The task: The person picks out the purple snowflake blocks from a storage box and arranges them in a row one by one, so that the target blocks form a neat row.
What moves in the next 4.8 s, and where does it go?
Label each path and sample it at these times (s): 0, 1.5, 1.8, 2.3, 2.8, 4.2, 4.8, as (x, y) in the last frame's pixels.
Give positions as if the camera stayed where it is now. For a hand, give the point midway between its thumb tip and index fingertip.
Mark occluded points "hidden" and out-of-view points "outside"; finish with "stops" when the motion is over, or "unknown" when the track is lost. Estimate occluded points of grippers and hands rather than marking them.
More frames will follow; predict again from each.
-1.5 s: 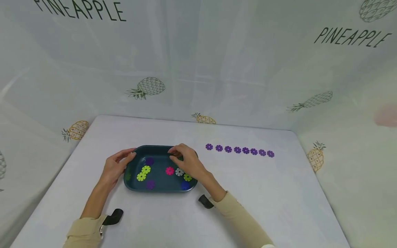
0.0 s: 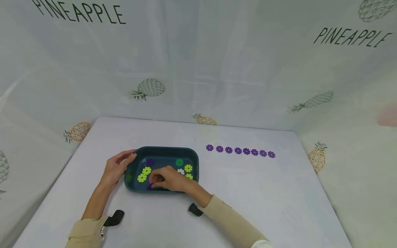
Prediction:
purple snowflake block: (151, 185) (197, 152) (210, 148) (228, 146) (245, 144) (280, 156) hidden
right hand: (149, 188) (199, 152) (211, 148) (230, 145) (249, 145) (286, 156) (283, 154)

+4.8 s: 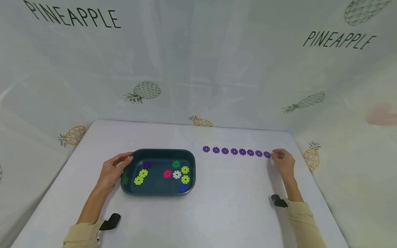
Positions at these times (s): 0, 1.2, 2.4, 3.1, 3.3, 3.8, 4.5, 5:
right hand: (278, 154) (241, 143) (190, 142) (157, 153) (151, 158) (143, 162) (142, 169) (147, 167)

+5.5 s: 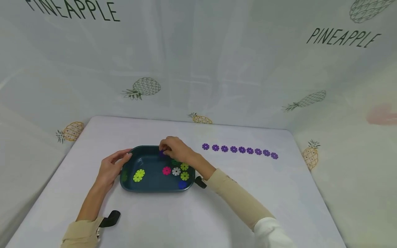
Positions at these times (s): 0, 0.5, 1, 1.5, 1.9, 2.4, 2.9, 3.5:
purple snowflake block: (163, 154) (178, 145) (199, 138) (227, 137) (247, 140) (268, 145) (281, 153) (284, 156)
right hand: (160, 153) (178, 144) (201, 137) (231, 137) (252, 140) (274, 145) (288, 154) (292, 157)

